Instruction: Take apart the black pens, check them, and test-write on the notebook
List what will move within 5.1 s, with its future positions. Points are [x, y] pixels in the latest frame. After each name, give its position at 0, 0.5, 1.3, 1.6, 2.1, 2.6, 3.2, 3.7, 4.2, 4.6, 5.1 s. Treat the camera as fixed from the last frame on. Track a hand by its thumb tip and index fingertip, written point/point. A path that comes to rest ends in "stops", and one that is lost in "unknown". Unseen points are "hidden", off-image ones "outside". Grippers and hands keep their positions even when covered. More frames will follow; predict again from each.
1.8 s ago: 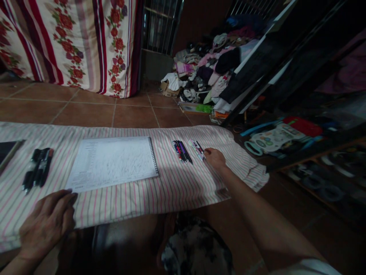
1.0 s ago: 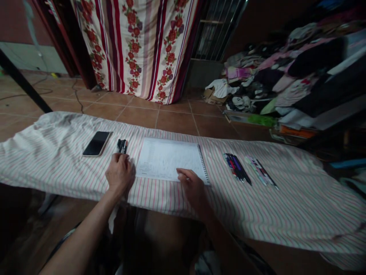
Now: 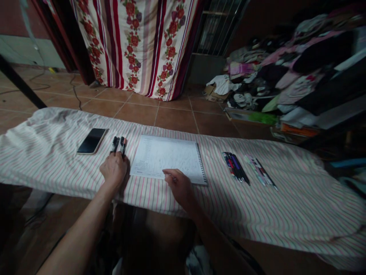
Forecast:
black pen barrel: [124, 150] [127, 149] [176, 167] [177, 156] [170, 157] [167, 156] [169, 156] [176, 164] stops
left hand: [124, 157]/[121, 156] [128, 155]/[124, 156] [171, 172]/[171, 169] [169, 157]/[166, 153] [174, 155]/[172, 154] [170, 155]/[169, 155] [173, 155]/[174, 163] [173, 170]/[179, 161] [170, 175]/[177, 166] [168, 175]/[175, 167] [166, 175]/[173, 168]
right hand: [168, 176]/[162, 173] [171, 170]/[166, 167] [191, 158]/[189, 156] [193, 157]/[193, 156] [186, 159]/[185, 157] [183, 160]/[180, 161] [185, 159]/[183, 159] [185, 164]/[181, 163] [184, 164]/[182, 165] [183, 165]/[181, 165] [182, 164]/[179, 165]

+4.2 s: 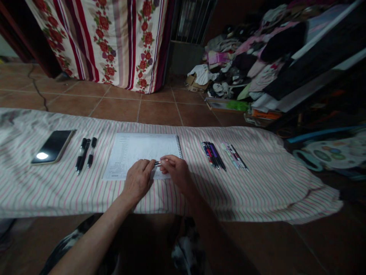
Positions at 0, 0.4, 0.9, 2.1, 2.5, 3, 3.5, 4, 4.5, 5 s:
left hand: [148, 173]/[156, 162] [147, 174]/[153, 163] [144, 174]/[151, 166] [149, 169]/[154, 165] [148, 170]/[152, 166] [153, 167]/[154, 161] [151, 166]/[152, 163] [150, 166]/[151, 162] [153, 171]/[155, 164] [151, 169]/[153, 164]

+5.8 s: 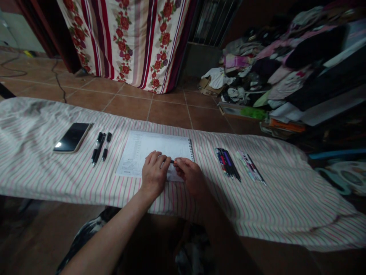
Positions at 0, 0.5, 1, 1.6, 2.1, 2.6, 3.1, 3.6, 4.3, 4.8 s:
black pen barrel: [171, 161] [162, 153] [162, 156] [167, 162] [168, 165] [166, 164] [163, 164] [163, 164] [160, 163] [157, 164]
left hand: [168, 167]/[172, 159] [170, 166]/[177, 160] [167, 168]/[173, 158] [164, 168]/[166, 164] [167, 170]/[168, 165] [164, 169]/[163, 167] [162, 168]/[162, 166] [162, 167]/[162, 165] [164, 169]/[165, 165] [164, 168]/[166, 165]
right hand: [177, 159]/[175, 162] [179, 160]/[178, 159] [177, 160]/[179, 158] [176, 161]/[176, 158] [177, 161]/[175, 164] [177, 161]/[174, 159] [181, 159]/[179, 159] [180, 160]/[178, 160] [183, 164]/[176, 157] [181, 160]/[176, 156]

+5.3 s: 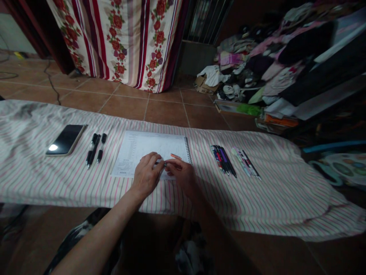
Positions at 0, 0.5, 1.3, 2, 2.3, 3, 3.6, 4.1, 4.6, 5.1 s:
black pen barrel: [159, 162] [160, 153] [150, 154] [151, 154] [151, 155] [148, 154] [140, 153] [135, 153] stops
left hand: [162, 168]/[166, 163] [163, 163]/[163, 159] [154, 153]/[154, 153] [154, 154]/[155, 154] [154, 154]/[155, 157] [151, 155]/[151, 158] [143, 154]/[142, 156] [137, 153]/[135, 154] stops
right hand: [167, 164]/[164, 163] [172, 158]/[171, 156] [165, 161]/[165, 161] [165, 160]/[165, 162] [165, 159]/[164, 163] [164, 159]/[164, 162] [169, 158]/[168, 157] [177, 157]/[175, 159] [170, 157]/[170, 157] [171, 162]/[168, 159]

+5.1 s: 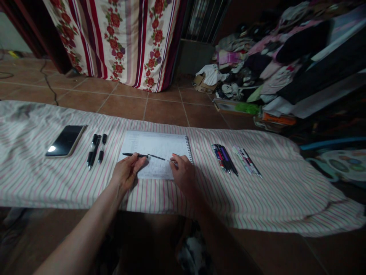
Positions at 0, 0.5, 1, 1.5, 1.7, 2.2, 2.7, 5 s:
black pen barrel: [136, 155] [139, 159] [144, 161] [147, 164] [147, 165] [148, 167] [144, 168] [142, 174]
left hand: [137, 156]/[137, 155] [141, 160]/[142, 162] [140, 164]/[143, 167] [145, 169]/[147, 163] [146, 169]/[147, 163] [146, 170]/[147, 164] [139, 171]/[140, 162] unknown
right hand: [173, 162]/[170, 159] [156, 165]/[157, 159] [157, 164]/[155, 164] [163, 163]/[160, 162] [175, 159]/[172, 157] [176, 163]/[173, 160] [167, 162]/[166, 159] [152, 176]/[151, 174]

